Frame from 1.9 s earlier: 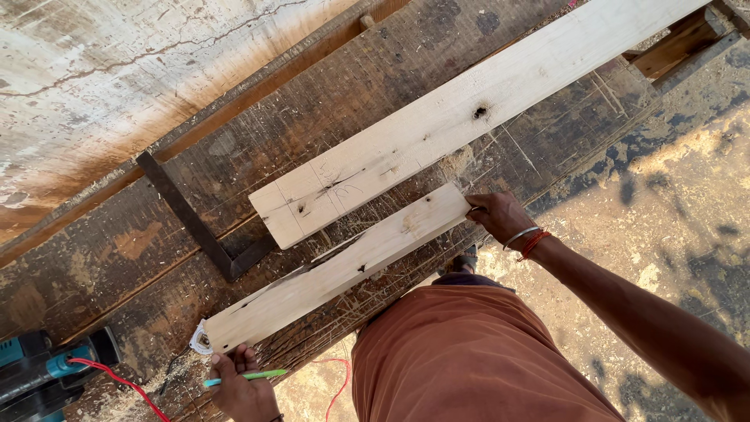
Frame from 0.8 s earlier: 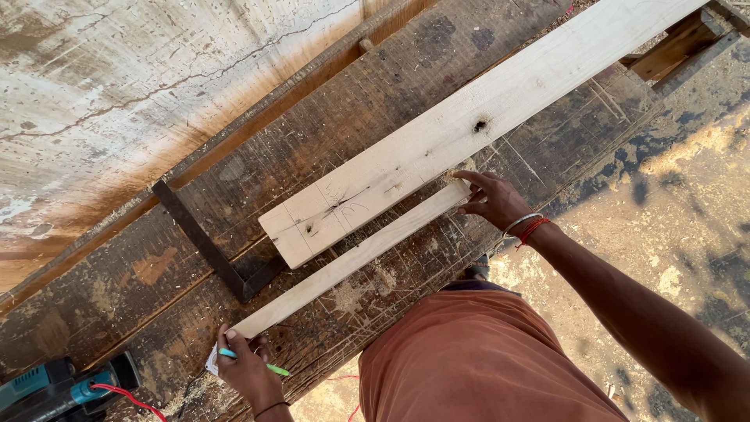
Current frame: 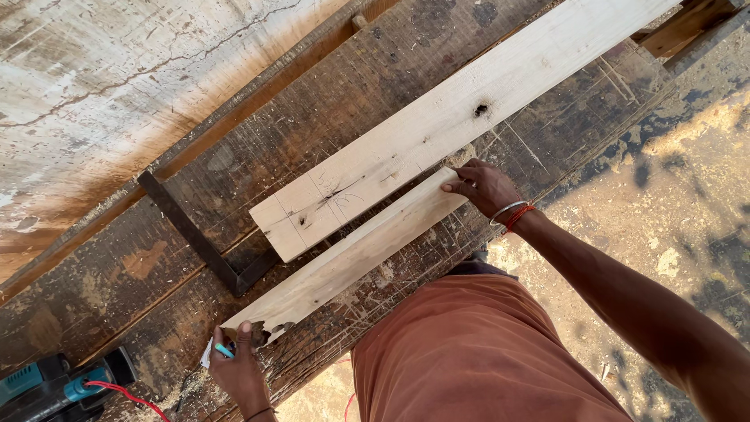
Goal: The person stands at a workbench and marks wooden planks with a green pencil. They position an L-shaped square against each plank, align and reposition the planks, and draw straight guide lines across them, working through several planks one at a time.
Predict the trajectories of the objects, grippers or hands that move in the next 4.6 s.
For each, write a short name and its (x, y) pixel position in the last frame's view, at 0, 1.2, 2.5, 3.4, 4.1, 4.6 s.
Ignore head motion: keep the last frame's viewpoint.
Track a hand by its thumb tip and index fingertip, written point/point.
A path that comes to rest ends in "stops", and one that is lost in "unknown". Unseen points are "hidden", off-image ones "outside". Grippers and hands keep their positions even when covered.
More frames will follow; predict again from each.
short wooden plank with angled end: (346, 263) (351, 248) stops
green pencil: (230, 354) (253, 326) (254, 332) (254, 334) (256, 330) (283, 313)
left hand: (249, 322)/(220, 331) (279, 319)/(248, 301) (282, 321)/(253, 303) (282, 322)/(253, 306) (285, 319)/(255, 305) (256, 294)/(289, 272)
right hand: (445, 187)/(454, 176) (442, 211)/(450, 171) (446, 212)/(450, 173) (446, 214)/(450, 175) (449, 211)/(453, 173) (431, 231)/(423, 226)

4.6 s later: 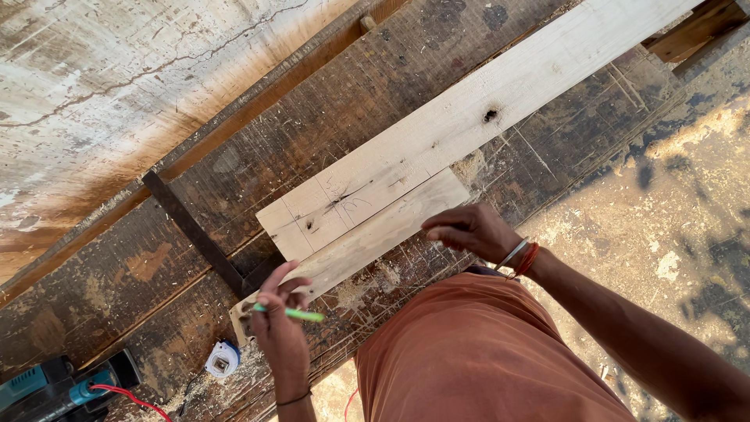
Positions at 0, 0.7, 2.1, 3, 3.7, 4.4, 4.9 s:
green pencil: (288, 312) (473, 182) (510, 179) (493, 195) (479, 181) (466, 175) (466, 174)
left hand: (261, 293)/(294, 271) (396, 262)/(389, 234) (383, 261)/(389, 237) stops
right hand: (437, 232)/(429, 226) (454, 177)/(445, 173) (491, 159)/(478, 153) (472, 180)/(463, 171) (458, 176)/(453, 177) (452, 179)/(442, 177) (448, 180)/(441, 178)

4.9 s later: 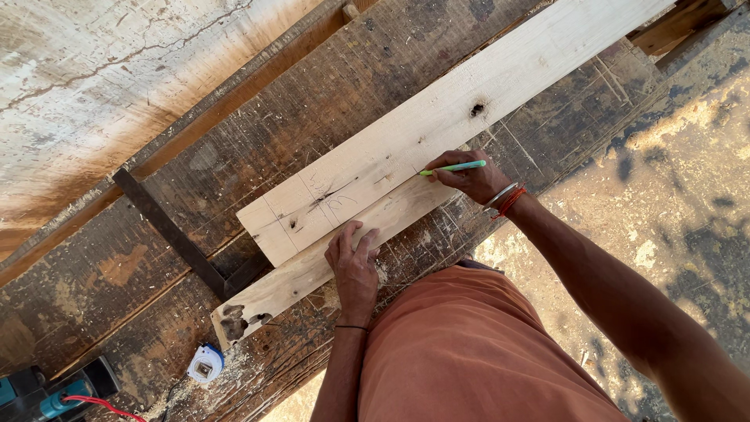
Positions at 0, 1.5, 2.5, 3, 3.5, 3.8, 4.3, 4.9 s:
green pencil: (452, 168) (377, 213) (377, 214) (377, 212) (362, 226) (355, 229) stops
left hand: (373, 253)/(375, 232) (350, 264)/(359, 252) (356, 263)/(358, 252) (356, 262)/(358, 251) (354, 261)/(354, 252) (352, 263)/(352, 254) stops
right hand: (434, 174)/(428, 172) (365, 219)/(358, 214) (367, 220)/(360, 216) (366, 218)/(361, 218) (354, 231)/(346, 228) (348, 235)/(338, 230) stops

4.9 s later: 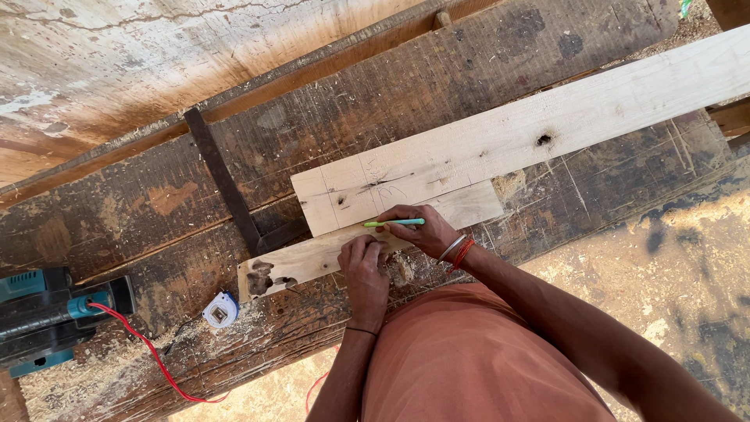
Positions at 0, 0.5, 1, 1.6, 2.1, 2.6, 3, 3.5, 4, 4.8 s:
short wooden plank with angled end: (369, 234) (376, 237) (371, 236) (378, 272) (385, 296) (390, 299) (379, 283) (373, 188) stops
green pencil: (394, 223) (486, 202) (495, 190) (522, 219) (537, 243) (540, 258) (524, 218) (519, 140) (535, 203) (549, 230)
dark L-shaped square: (226, 189) (226, 189) (226, 189) (226, 189) (226, 189) (226, 189) (226, 189) (226, 189) (226, 189) (113, 125)
left hand: (377, 258)/(382, 246) (356, 252)/(339, 236) (331, 275)/(307, 239) (342, 305)/(322, 298) (341, 320)/(343, 311) (347, 320)/(347, 325) (339, 314)/(339, 282) (338, 211)/(334, 174) (182, 210)/(176, 209) (139, 188)/(134, 192)
right hand: (387, 227)/(379, 222) (485, 177)/(465, 200) (489, 191)/(494, 205) (513, 218)/(509, 237) (524, 242)/(511, 249) (531, 242)/(517, 261) (514, 213)/(503, 226) (502, 132)/(499, 152) (520, 197)/(509, 197) (533, 225)/(520, 225)

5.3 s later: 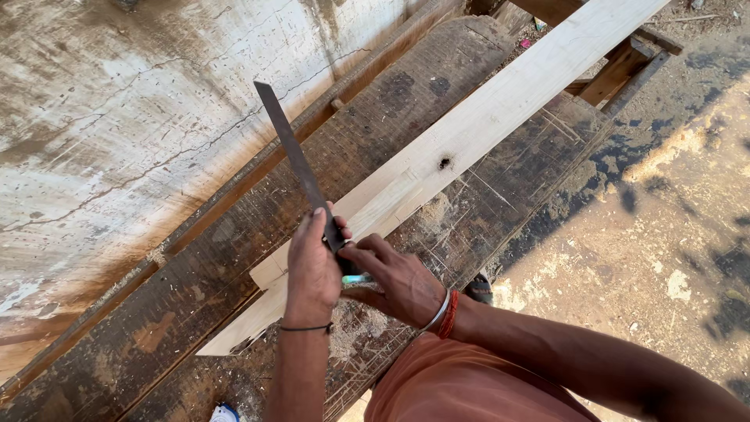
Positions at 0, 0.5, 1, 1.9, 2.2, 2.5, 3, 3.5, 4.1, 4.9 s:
short wooden plank with angled end: (334, 256) (320, 268) stops
green pencil: (356, 279) (432, 218) (418, 213) (422, 203) (440, 178) (422, 169) (426, 181) (440, 181) (369, 218) (375, 229)
dark L-shaped square: (302, 173) (378, 173) (364, 164) (366, 164) (366, 164) (368, 163) (366, 163) (366, 163) (334, 207) (319, 199)
left hand: (318, 211)/(332, 211) (399, 217)/(361, 182) (391, 235)/(383, 197) (397, 234)/(389, 199) (399, 234)/(391, 200) (401, 233)/(391, 199) (403, 234)/(392, 200) (403, 233)/(394, 198) (358, 270)/(360, 269) (376, 232)/(382, 225)
right hand: (342, 306)/(340, 251) (411, 219)/(409, 227) (397, 208)/(394, 216) (408, 200)/(402, 209) (435, 153)/(428, 183) (411, 153)/(413, 174) (415, 182)/(417, 180) (429, 185)/(434, 186) (369, 223)/(362, 211) (392, 238)/(352, 228)

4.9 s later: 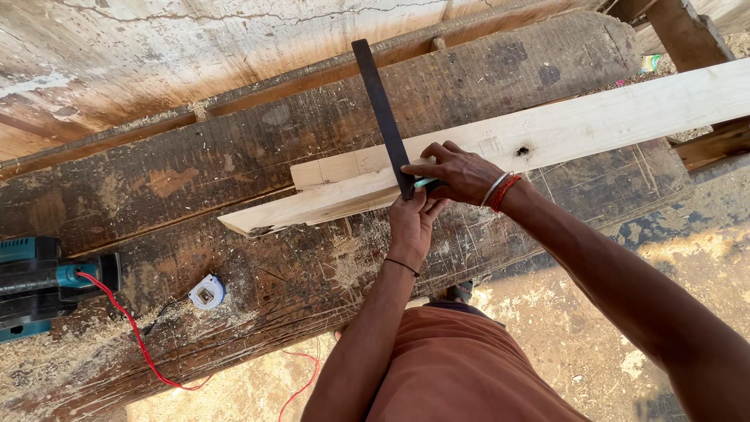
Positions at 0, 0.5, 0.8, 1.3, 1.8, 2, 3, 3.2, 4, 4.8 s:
green pencil: (423, 183) (426, 185) (425, 183) (425, 183) (400, 186) (360, 173) (365, 226) (337, 231) (348, 238) (352, 240)
dark L-shaped square: (388, 128) (386, 129) (387, 128) (386, 127) (386, 129) (385, 129) (384, 129) (383, 130) (358, 135) (362, 136)
left hand: (420, 187)/(428, 184) (420, 190)/(427, 185) (422, 189)/(428, 185) (410, 194)/(401, 200) (379, 186)/(383, 183) (356, 178)/(356, 177) (355, 217)/(356, 216) (330, 198)/(330, 198) (344, 207)/(345, 208) (350, 208)/(350, 209)
right hand: (435, 200)/(402, 172) (429, 201)/(402, 173) (430, 201)/(402, 173) (425, 200)/(401, 173) (422, 202)/(400, 172) (424, 201)/(399, 171) (422, 203)/(399, 173) (413, 202)/(391, 173) (393, 210)/(368, 184) (396, 212)/(371, 185)

